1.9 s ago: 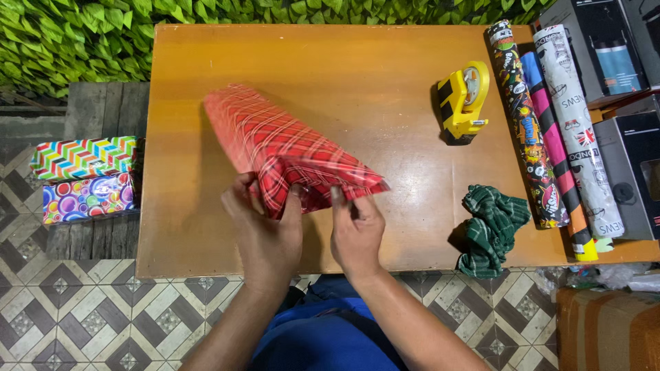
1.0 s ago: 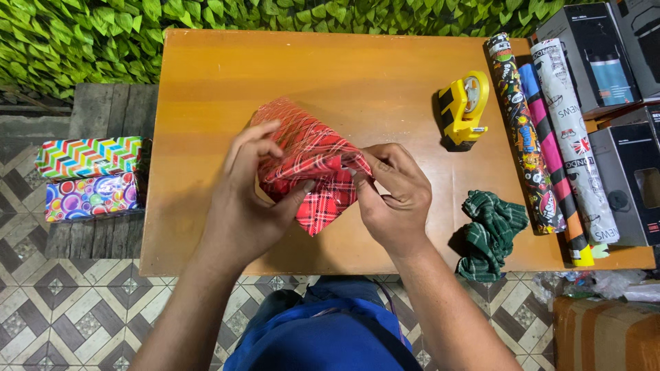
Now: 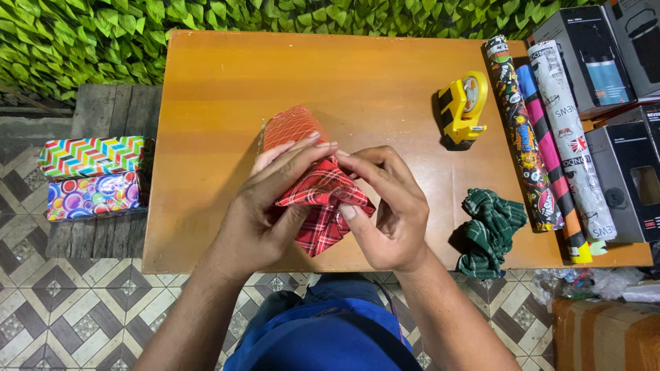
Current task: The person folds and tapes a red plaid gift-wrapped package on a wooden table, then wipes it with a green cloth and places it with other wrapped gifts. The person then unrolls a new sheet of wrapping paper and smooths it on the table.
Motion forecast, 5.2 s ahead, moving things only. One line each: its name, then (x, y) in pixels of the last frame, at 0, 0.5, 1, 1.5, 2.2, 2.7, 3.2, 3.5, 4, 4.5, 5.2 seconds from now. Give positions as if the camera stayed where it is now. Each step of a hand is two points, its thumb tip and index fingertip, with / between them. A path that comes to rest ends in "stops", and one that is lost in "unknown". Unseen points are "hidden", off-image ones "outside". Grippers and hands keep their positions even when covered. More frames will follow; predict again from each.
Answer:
red plaid wrapped package: (309, 177) (308, 175) (306, 168) (302, 170) (291, 163) (278, 157) (272, 154) (298, 169) (306, 168) (306, 170) (321, 177)
left hand: (313, 203)/(324, 146) (297, 191)/(321, 145) (297, 174)/(312, 124) (301, 172)/(313, 128) (311, 169)/(307, 130) (320, 162)/(326, 135) (327, 162)/(336, 138) (303, 199)/(258, 137) (303, 205)/(291, 169) (291, 194)/(285, 163) (307, 181)/(301, 151)
right hand: (352, 209)/(348, 168) (351, 182)/(356, 154) (345, 159)/(347, 132) (330, 156)/(335, 135) (335, 163)/(332, 137) (333, 164)/(334, 139) (329, 165)/(335, 141) (336, 170)/(334, 139) (354, 182)/(356, 168) (348, 185)/(346, 163) (347, 173)/(353, 155)

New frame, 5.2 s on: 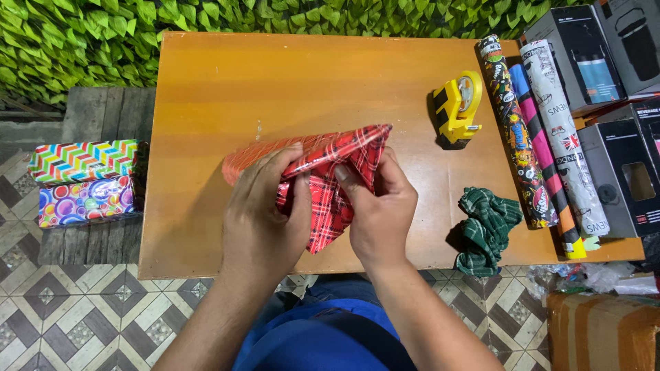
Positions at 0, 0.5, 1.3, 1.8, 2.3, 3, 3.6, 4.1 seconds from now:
red plaid wrapped package: (315, 175) (315, 192) (282, 194) (303, 185) (301, 179) (300, 178) (296, 184) (293, 188)
left hand: (301, 180)/(294, 150) (317, 149)/(306, 152) (376, 206)/(359, 160) (379, 183)/(376, 157) (379, 190)/(373, 180) (378, 201)/(372, 186) stops
right hand: (340, 171)/(346, 153) (348, 169)/(345, 153) (367, 188)/(363, 188) (382, 207)/(369, 211) (406, 207)/(408, 197) (390, 203)/(392, 192) (390, 199)/(393, 187) (384, 195)/(389, 188)

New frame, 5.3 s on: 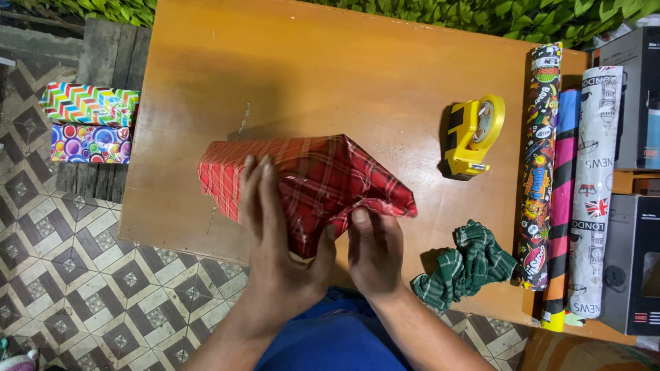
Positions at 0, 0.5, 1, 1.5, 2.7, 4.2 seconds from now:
left hand: (327, 228)/(265, 169) (318, 215)/(246, 164) (322, 220)/(285, 160) (298, 208)/(287, 165) (318, 236)/(288, 166) (325, 243)/(315, 235)
right hand: (362, 209)/(352, 201) (348, 206)/(348, 177) (350, 214)/(361, 184) (357, 220)/(342, 199) (359, 210)/(371, 164) (368, 198)/(367, 164)

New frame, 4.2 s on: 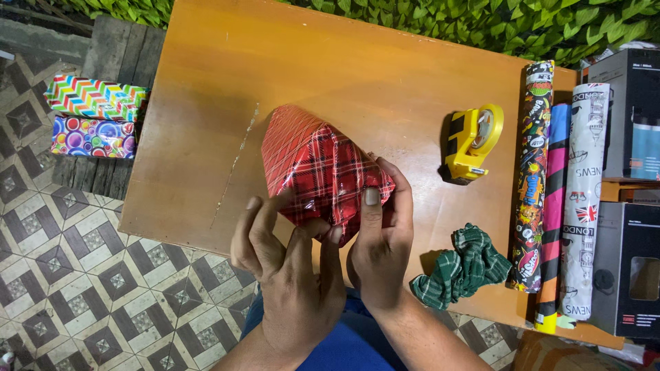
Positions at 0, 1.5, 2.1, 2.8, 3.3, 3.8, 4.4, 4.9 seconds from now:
red plaid wrapped package: (322, 173) (312, 208) (310, 215) (314, 216) (302, 211) (300, 206) (307, 212) (307, 210)
left hand: (331, 235)/(323, 227) (275, 222)/(260, 180) (294, 206)/(278, 184) (260, 209)/(287, 181) (266, 215)/(280, 195) (255, 212)/(269, 194) (294, 217)/(271, 170) (317, 202)/(310, 168)
right hand: (375, 192)/(374, 161) (330, 202)/(341, 113) (339, 179)/(313, 158) (347, 179)/(324, 157) (328, 174)/(308, 164) (323, 214)/(351, 155) (323, 228)/(320, 168) (326, 224)/(316, 161)

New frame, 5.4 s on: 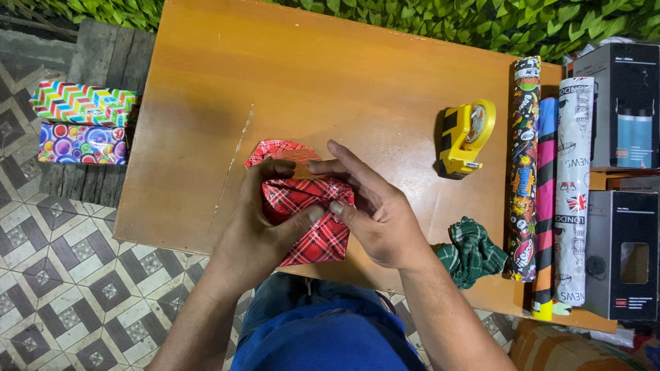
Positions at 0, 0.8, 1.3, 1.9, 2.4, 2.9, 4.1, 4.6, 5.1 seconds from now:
red plaid wrapped package: (304, 202) (299, 197) (300, 196) (299, 190) (300, 187) (306, 186) (299, 183) stops
piece of clear tape: hidden hidden hidden hidden (453, 178) (416, 205) (339, 210) (337, 202) (335, 200)
left hand: (315, 210)/(290, 170) (308, 202)/(274, 172) (311, 201)/(278, 173) (305, 186)/(269, 165) (305, 181)/(271, 165) (312, 182)/(273, 162) (323, 194)/(281, 171) stops
right hand: (331, 206)/(331, 145) (498, 177)/(494, 176) (476, 156)/(476, 160) (476, 173)/(472, 168) (459, 173)/(454, 178) (429, 199)/(424, 200) (347, 221)/(361, 194) (339, 208)/(350, 188) (335, 205)/(350, 188)

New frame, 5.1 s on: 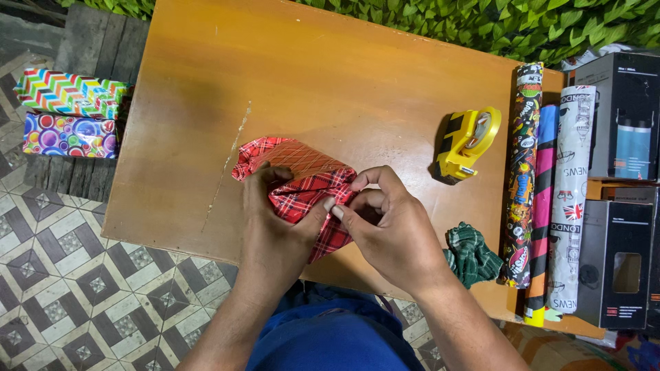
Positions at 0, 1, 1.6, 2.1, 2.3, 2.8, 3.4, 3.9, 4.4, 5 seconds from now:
red plaid wrapped package: (302, 188) (300, 192) (296, 177) (298, 170) (294, 173) (271, 178) (292, 165) (308, 172) (310, 182) (310, 194)
left hand: (327, 200)/(285, 171) (325, 206)/(284, 177) (311, 256)/(291, 211) (310, 243)/(289, 211) (289, 192)/(274, 178) (301, 225)/(293, 224) (182, 234)/(193, 229) (246, 250)/(248, 233) (254, 248)/(247, 224) (289, 230)/(266, 220)
right hand: (339, 210)/(354, 192) (346, 220)/(358, 187) (401, 205)/(360, 200) (363, 222)/(372, 201) (340, 210)/(355, 190) (348, 194)/(347, 178) (341, 189)/(348, 176) (344, 211)/(346, 194) (308, 274)/(322, 244) (326, 235)/(342, 233)

